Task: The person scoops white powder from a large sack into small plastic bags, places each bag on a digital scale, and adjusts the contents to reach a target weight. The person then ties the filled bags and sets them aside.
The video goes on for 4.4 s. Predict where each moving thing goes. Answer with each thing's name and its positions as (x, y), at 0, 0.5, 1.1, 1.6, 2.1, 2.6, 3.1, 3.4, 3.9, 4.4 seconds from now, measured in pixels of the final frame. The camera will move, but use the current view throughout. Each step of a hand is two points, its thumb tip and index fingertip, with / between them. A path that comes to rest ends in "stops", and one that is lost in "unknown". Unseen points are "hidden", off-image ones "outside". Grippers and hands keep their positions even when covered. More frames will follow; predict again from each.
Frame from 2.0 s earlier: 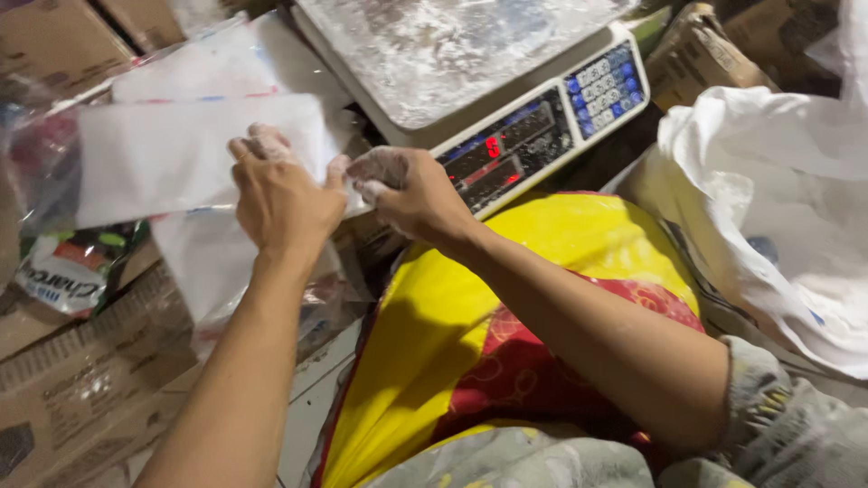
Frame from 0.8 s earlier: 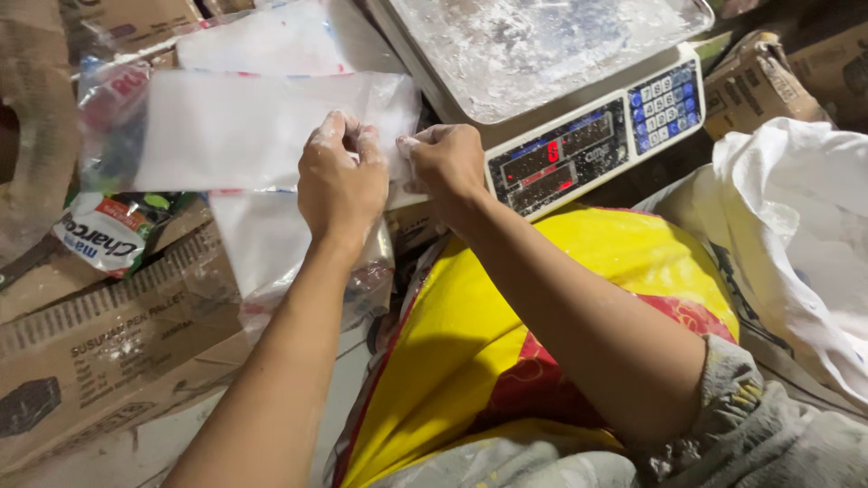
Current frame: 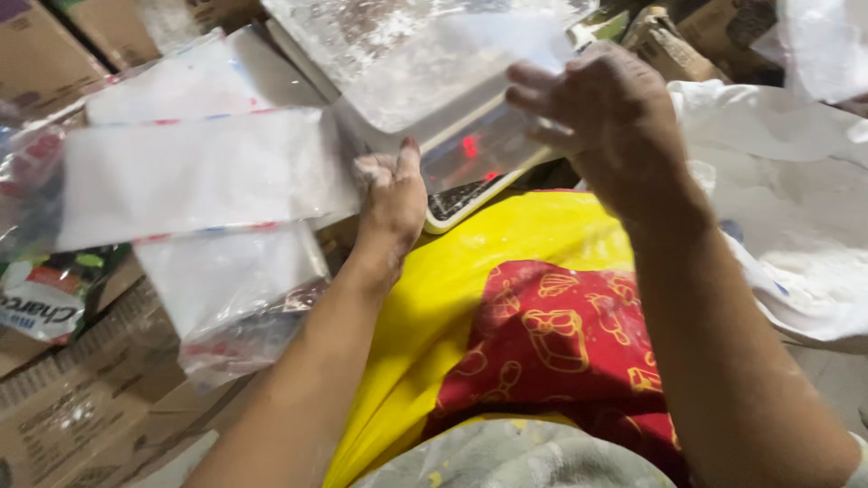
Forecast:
small clear plastic bag: (454, 108) (687, 137) (738, 160) (595, 164) (612, 161) (598, 179) (642, 154) (635, 160) (658, 177) (669, 188)
translucent plastic scoop: (707, 192) (707, 192) (707, 192) (707, 192) (707, 192) (707, 192) (707, 192) (707, 192) (707, 192) (750, 194)
left hand: (411, 133)/(394, 155) (515, 191)/(532, 193) (587, 201)/(598, 205) (599, 167)/(588, 176) (595, 171)/(588, 169) (555, 141)/(566, 155) (633, 158)/(639, 163) (600, 156)/(628, 139) (634, 176)/(651, 155) (649, 194)/(660, 177)
right hand: (593, 62)/(576, 79) (811, 83)/(770, 83) outside (596, 183)/(599, 167) (636, 163)/(621, 175) (648, 185)/(635, 167) (624, 207)/(635, 159) (728, 167)/(710, 154) (696, 242)/(727, 182) (709, 220)/(809, 182)

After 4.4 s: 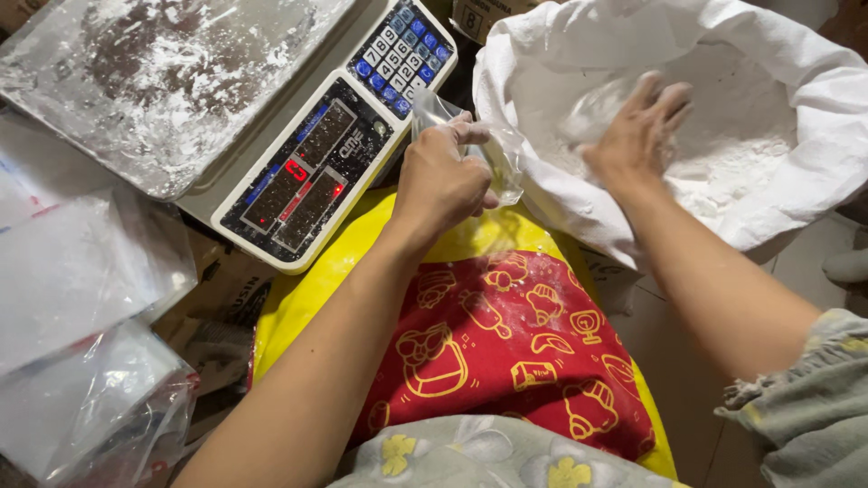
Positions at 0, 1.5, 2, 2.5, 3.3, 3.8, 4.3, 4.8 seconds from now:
small clear plastic bag: (491, 152) (514, 101) (567, 96) (610, 100) (616, 119) (612, 120) (604, 121) (587, 113)
translucent plastic scoop: (597, 115) (584, 118) (735, 43) (741, 8) (763, 3) outside outside (751, 16)
left hand: (468, 167)/(484, 139) (481, 121)/(506, 68) (591, 49)/(573, 29) (635, 30)/(637, 31) (620, 86)/(622, 58) (605, 88)/(608, 47) (610, 77)/(609, 35) (578, 74)/(583, 39)
right hand: (577, 150)/(656, 79) (627, 129)/(621, 129) (840, 26)/(796, 24) outside (642, 47)/outside (640, 27)/outside (645, 20)/outside outside

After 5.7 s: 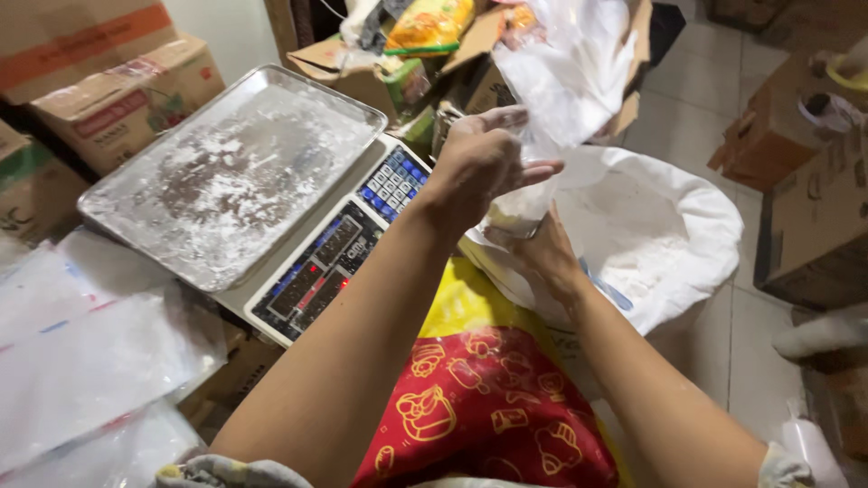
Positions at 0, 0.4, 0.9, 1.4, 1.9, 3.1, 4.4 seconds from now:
small clear plastic bag: (522, 183) (439, 86) (254, 138) (245, 143) (239, 141) (250, 138) (241, 148)
left hand: (510, 160)/(525, 114) (427, 29)/outside (219, 71)/(243, 38) (138, 70)/(145, 72) (171, 138)/(184, 135) (178, 44)/(162, 42) (110, 25)/(116, 42)
right hand: (491, 233)/(518, 189) (401, 150)/(405, 127) (262, 161)/(276, 109) (296, 175)/(295, 110) (312, 175)/(310, 145) (282, 65)/(280, 62) outside

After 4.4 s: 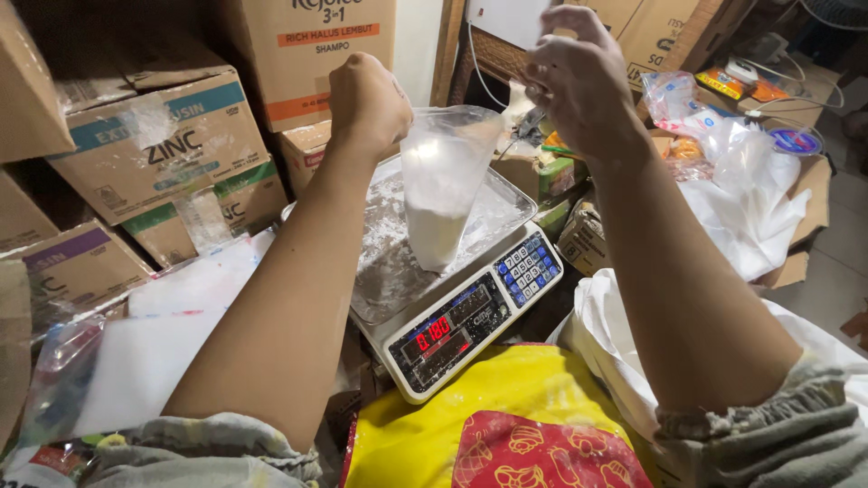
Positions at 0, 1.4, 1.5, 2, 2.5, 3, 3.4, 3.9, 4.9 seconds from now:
small clear plastic bag: (441, 192) (436, 216) (436, 219) (432, 215) (414, 254) (445, 271) (582, 288) (444, 272) (451, 145)
left hand: (389, 91)/(389, 103) (446, 154)/(452, 164) (442, 161)/(451, 164) (447, 149)/(472, 149) (451, 183)/(461, 199) (466, 267)/(512, 239) (519, 299)/(515, 309) (493, 192)/(504, 199) (467, 91)/(466, 101)
right hand: (522, 58)/(519, 30) (460, 163)/(458, 138) (457, 158)/(444, 155) (448, 115)/(423, 120) (475, 176)/(488, 162) (616, 178)/(591, 213) (681, 215)/(646, 240) (533, 186)/(519, 147) (474, 121)/(458, 137)

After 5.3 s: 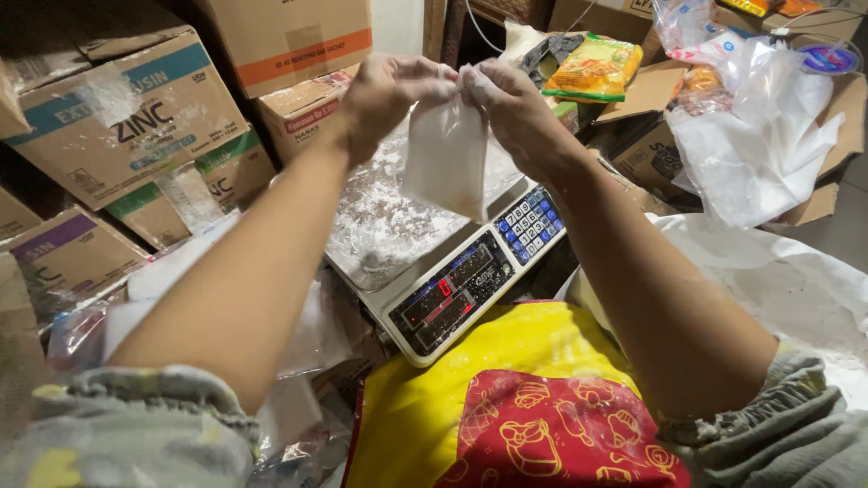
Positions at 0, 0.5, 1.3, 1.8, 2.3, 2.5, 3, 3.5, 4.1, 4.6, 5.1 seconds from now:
small clear plastic bag: (448, 156) (433, 201) (420, 215) (428, 213) (431, 208) (431, 206) (434, 218) (437, 211) (463, 222) (504, 207) (649, 268)
left hand: (450, 87)/(458, 79) (429, 148)/(418, 144) (408, 151)/(386, 121) (409, 156)/(381, 131) (430, 160)/(428, 154) (428, 154)/(423, 153) (429, 166)/(433, 158) (420, 173)/(430, 151) (461, 177)/(460, 171) (498, 159)/(506, 155) (665, 154)/(680, 179)
right hand: (467, 74)/(460, 97) (440, 142)/(436, 146) (427, 165)/(430, 156) (434, 172)/(425, 162) (442, 171)/(439, 145) (443, 171)/(440, 156) (447, 168)/(456, 172) (436, 156)/(438, 165) (461, 144)/(451, 166) (511, 118)/(508, 145) (690, 268)/(675, 212)

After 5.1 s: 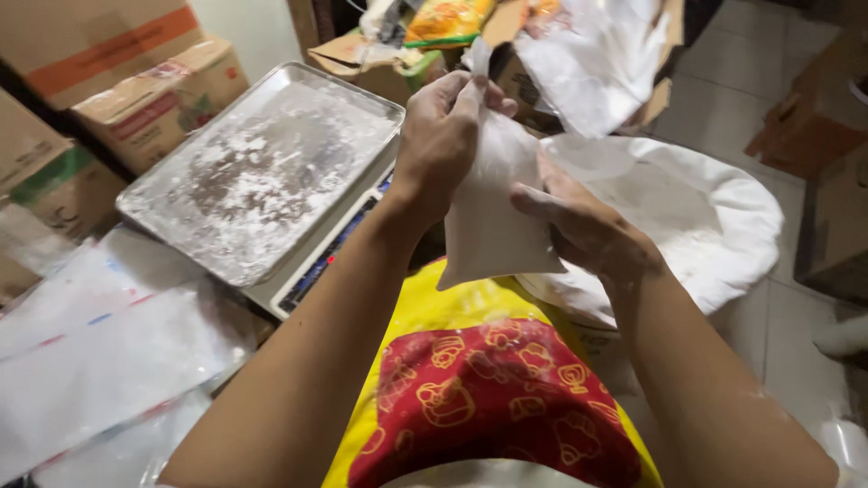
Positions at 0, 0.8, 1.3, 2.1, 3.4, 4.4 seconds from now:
small clear plastic bag: (495, 197) (735, 354) outside outside hidden hidden
left hand: (475, 82)/(498, 103) (807, 298)/(769, 256) (776, 456)/(730, 435) outside (750, 383)/(774, 360) (308, 347)/(277, 317)
right hand: (518, 185)/(508, 138) (800, 372)/(754, 348) (761, 468)/(727, 446) outside (866, 363)/outside (311, 343)/(299, 331)

